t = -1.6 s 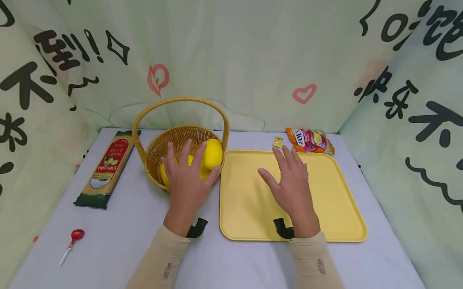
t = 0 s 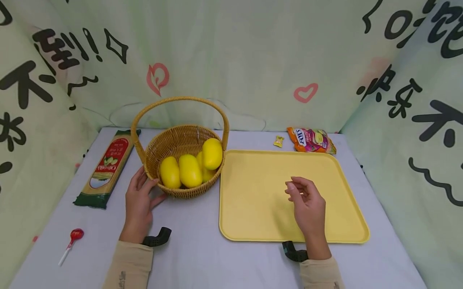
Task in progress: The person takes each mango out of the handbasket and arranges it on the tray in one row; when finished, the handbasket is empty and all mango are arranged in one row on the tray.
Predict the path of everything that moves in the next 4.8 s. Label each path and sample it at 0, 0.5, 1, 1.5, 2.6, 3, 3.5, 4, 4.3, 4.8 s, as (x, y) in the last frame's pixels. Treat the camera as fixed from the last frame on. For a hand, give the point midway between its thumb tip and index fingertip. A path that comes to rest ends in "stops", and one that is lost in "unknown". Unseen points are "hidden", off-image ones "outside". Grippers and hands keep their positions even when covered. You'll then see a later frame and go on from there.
right hand: (295, 181) (285, 182) (267, 175) (239, 159) (209, 154) (208, 156) (209, 158) stops

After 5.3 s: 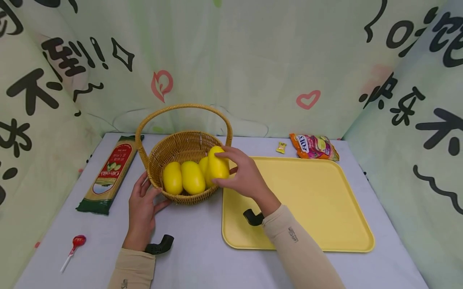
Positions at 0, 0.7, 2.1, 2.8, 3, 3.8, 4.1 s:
yellow mango: (218, 164) (237, 169) (250, 178) (249, 185) (248, 186) (245, 188) (245, 189)
right hand: (221, 167) (243, 172) (254, 178) (250, 184) (248, 185) (246, 188) (245, 189)

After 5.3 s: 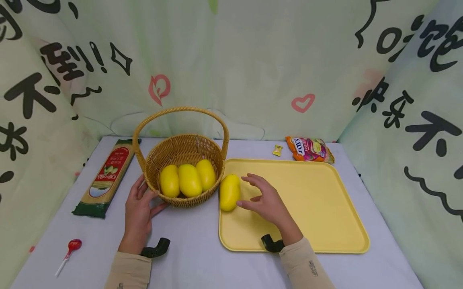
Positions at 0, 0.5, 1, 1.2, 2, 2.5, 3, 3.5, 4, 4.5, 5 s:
yellow mango: (190, 181) (190, 181) (190, 181) (190, 181) (190, 181) (188, 180) (188, 180) (190, 176) (197, 175) (209, 176) (231, 179)
right hand: (246, 189) (251, 182) (221, 177) (210, 175) (189, 178) (188, 181) (189, 181) (191, 177) (199, 175) (214, 175) (236, 179)

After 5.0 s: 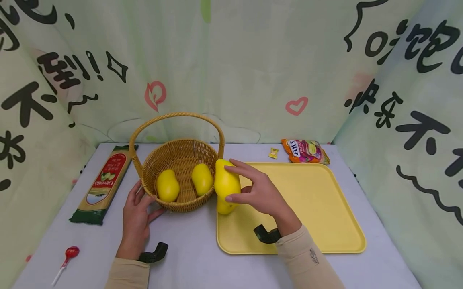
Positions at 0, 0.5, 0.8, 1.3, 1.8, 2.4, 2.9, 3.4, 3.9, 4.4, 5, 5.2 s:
yellow mango: (227, 182) (249, 187) (255, 189) (264, 189) (256, 193) (255, 195) (252, 196) (252, 198) (249, 197) stops
right hand: (232, 182) (254, 186) (261, 186) (270, 187) (259, 190) (256, 192) (254, 193) (254, 193) (255, 192) (261, 190) (251, 178) (233, 176)

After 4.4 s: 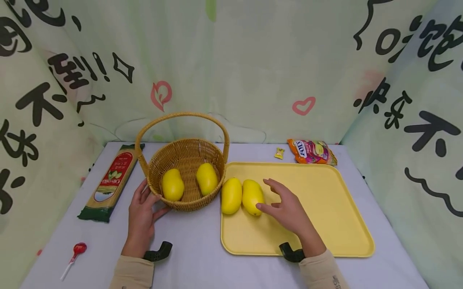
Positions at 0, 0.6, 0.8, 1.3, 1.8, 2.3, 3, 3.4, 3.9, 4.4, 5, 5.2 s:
right hand: (266, 191) (256, 179) (238, 177) (211, 170) (203, 171) (203, 175) (203, 181) (202, 181) (202, 177) (201, 173) (204, 177) (214, 181)

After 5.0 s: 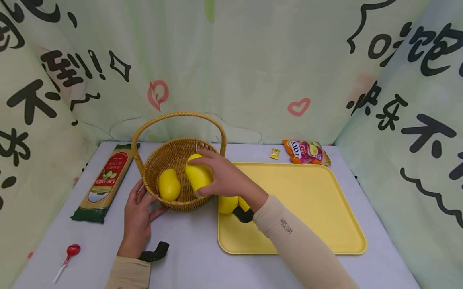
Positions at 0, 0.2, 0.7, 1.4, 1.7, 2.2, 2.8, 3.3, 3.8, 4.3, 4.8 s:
yellow mango: (200, 175) (210, 179) (247, 188) (277, 191) (284, 191) (285, 192) (278, 196) (274, 199) stops
right hand: (201, 177) (211, 181) (249, 186) (282, 190) (290, 189) (291, 189) (280, 192) (276, 195) (275, 195) (276, 195) (284, 191)

